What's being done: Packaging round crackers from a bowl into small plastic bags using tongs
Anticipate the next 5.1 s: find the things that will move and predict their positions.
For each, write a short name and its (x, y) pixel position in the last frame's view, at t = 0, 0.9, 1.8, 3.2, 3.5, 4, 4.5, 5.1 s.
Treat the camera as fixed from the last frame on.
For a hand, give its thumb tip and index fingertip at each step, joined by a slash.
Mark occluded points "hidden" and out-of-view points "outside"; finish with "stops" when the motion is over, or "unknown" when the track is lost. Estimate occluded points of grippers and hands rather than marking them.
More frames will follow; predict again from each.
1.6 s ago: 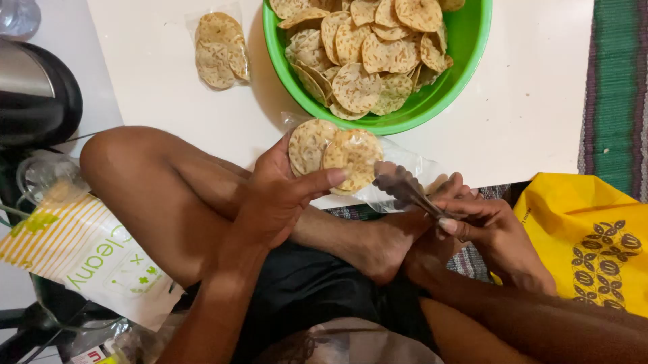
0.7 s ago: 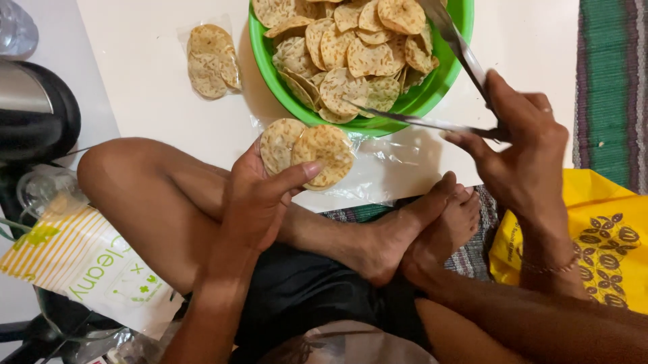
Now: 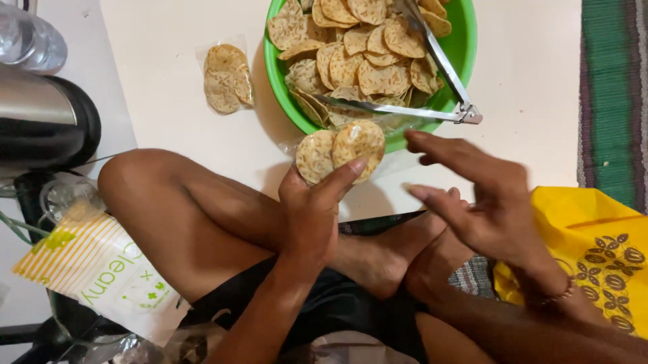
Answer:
clear plastic bag filled with crackers: (341, 152) (377, 173) (368, 185) (341, 195) (251, 132) (221, 65) stops
left hand: (353, 167)/(343, 140) (384, 192)/(371, 166) (376, 201)/(360, 175) (334, 197)/(320, 177) (247, 135)/(209, 95) (208, 57)/(191, 32) (237, 69)/(227, 39) (182, 92)/(172, 61)
right hand: (412, 200)/(411, 140) (405, 171)/(396, 161) (397, 182)/(388, 169) (375, 235)/(354, 175) (381, 203)/(373, 171) (390, 185)/(379, 165) (398, 168)/(387, 158) (408, 164)/(396, 152)

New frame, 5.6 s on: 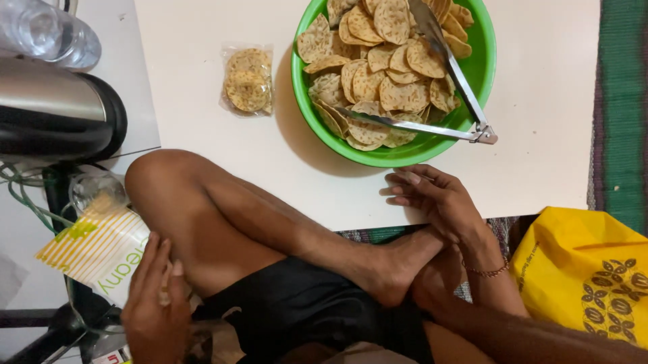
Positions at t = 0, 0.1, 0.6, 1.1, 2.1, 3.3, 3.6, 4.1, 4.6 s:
small clear plastic bag: hidden hidden (195, 340) (212, 338) (365, 201) (354, 189) (355, 206) stops
left hand: (177, 271)/(167, 246) (158, 285)/(159, 279) (186, 352)/(178, 313) (219, 340)/(210, 332) (320, 228)/(333, 194) (308, 196)/(308, 182) (317, 205)/(321, 190) stops
right hand: (415, 179)/(400, 171) (415, 176)/(399, 171) (412, 179)/(399, 169) (414, 178)/(400, 169) (407, 198)/(407, 172) (401, 206)/(401, 176) (392, 215)/(387, 191) (410, 196)/(407, 178) (406, 204)/(402, 186)

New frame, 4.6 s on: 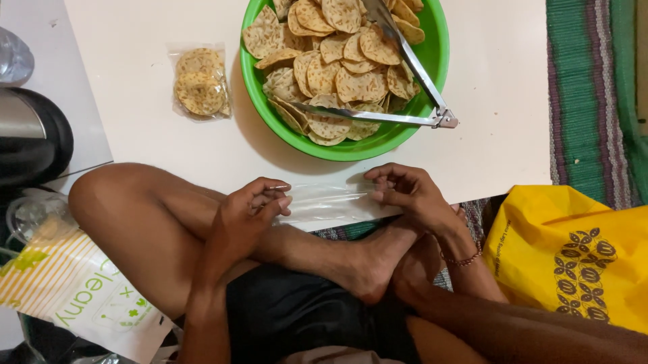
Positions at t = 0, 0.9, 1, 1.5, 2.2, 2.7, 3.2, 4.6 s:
metal tongs: (399, 88) (399, 88) (399, 88) (399, 88) (399, 88) (399, 88) (402, 91) outside
small clear plastic bag: (329, 202) (328, 194) (329, 192) (342, 194) (345, 198) (332, 203) (338, 204) (333, 210)
left hand: (285, 203)/(289, 188) (274, 189)/(283, 188) (273, 186)/(282, 183) (304, 198)/(302, 197) (357, 249)/(337, 212) (355, 221)/(360, 212) (363, 217)/(364, 207) (360, 219)/(363, 211)
right hand: (375, 197)/(370, 180) (384, 178)/(378, 165) (384, 177)/(378, 162) (381, 182)/(387, 160) (379, 208)/(368, 178) (433, 164)/(438, 133) (396, 138)/(434, 43) outside

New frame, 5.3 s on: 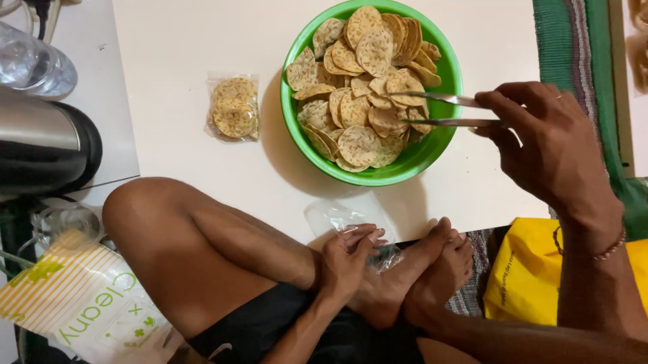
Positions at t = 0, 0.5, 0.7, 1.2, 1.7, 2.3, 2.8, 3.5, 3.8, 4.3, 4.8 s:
metal tongs: (461, 111) (440, 142) (466, 133) (515, 108) (501, 99) (507, 92) (498, 114) (481, 144) (477, 144) (466, 140) (459, 150)
small clear plastic bag: (349, 230) (350, 233) (352, 229) (353, 226) (354, 227) (355, 225) (359, 222) (367, 232) (363, 236) (345, 234) (259, 165)
round cracker: hidden hidden hidden hidden hidden hidden (427, 80) (406, 116) (407, 115) (402, 114) (391, 117)
left hand: (374, 238)/(375, 229) (375, 244)/(375, 234) (377, 243)/(376, 235) (377, 240)/(377, 230) (376, 240)/(376, 230) (376, 240)/(378, 231) (380, 240)/(379, 231) (392, 260)/(389, 229) (388, 260)/(387, 241) (377, 258)/(373, 247) (288, 158)/(289, 147)
right hand: (493, 128)/(479, 97) (462, 155)/(457, 128) (493, 148)/(490, 123) (540, 126)/(537, 94) (538, 111)/(540, 93) (529, 102)/(533, 86) (521, 145)/(523, 123) (502, 167)/(502, 148) (499, 167)/(498, 150) (493, 162)/(493, 143) (480, 175)/(477, 158)

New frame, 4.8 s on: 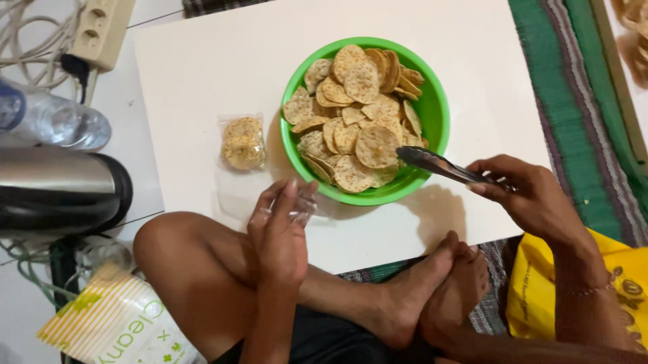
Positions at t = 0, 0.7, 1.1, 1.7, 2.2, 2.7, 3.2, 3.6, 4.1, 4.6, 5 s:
metal tongs: (454, 171) (446, 184) (442, 187) (434, 190) (427, 195) (443, 187) (442, 191) (441, 185) (442, 174) (438, 175) (431, 167)
small clear plastic bag: (265, 199) (286, 171) (293, 170) (317, 164) (340, 159) (300, 167) (293, 162) (284, 162) (269, 168) (273, 177) (271, 179)
round cracker: (377, 148) (375, 152) (373, 158) (361, 168) (354, 174) (377, 154) (375, 159) (363, 172) stops
left hand: (290, 191)/(291, 182) (302, 153)/(296, 149) (302, 152)/(297, 149) (334, 156)/(330, 151) (377, 171)/(377, 158) (325, 165)/(308, 143) (315, 160)/(302, 147) (305, 156)/(302, 149) (290, 164)/(279, 153) (301, 169)/(290, 164) (302, 171)/(295, 165)
right hand: (473, 192)/(470, 177) (463, 206)/(455, 190) (461, 208)/(452, 190) (454, 210)/(445, 194) (445, 214)/(436, 199) (460, 210)/(452, 192) (458, 216)/(450, 196) (461, 209)/(455, 189) (466, 200)/(461, 170) (466, 194)/(462, 169) (460, 181)/(449, 155)

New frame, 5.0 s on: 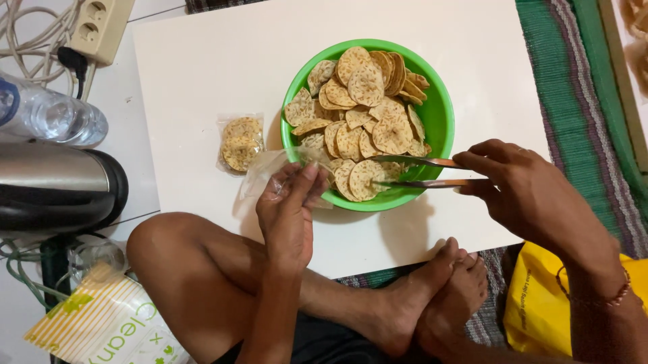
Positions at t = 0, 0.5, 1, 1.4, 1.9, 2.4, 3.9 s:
metal tongs: (437, 173) (449, 176) (448, 183) (441, 191) (429, 195) (422, 193) (412, 208)
small clear plastic bag: (275, 182) (275, 183) (278, 179) (277, 175) (281, 172) (286, 171) (367, 175)
round cracker: (367, 180) (367, 180) (371, 185) (369, 180) (364, 169) (369, 165) (364, 180)
left hand: (307, 174)/(300, 168) (315, 174)/(305, 170) (313, 175)/(308, 167) (316, 171)/(308, 166) (321, 164)/(312, 159) (326, 163)/(317, 159) (363, 180)/(377, 188)
right hand: (467, 188)/(456, 161) (489, 193)/(473, 169) (475, 193)/(463, 173) (470, 209)/(460, 193) (449, 219)/(444, 202) (448, 220)/(439, 204) (436, 236)/(423, 219)

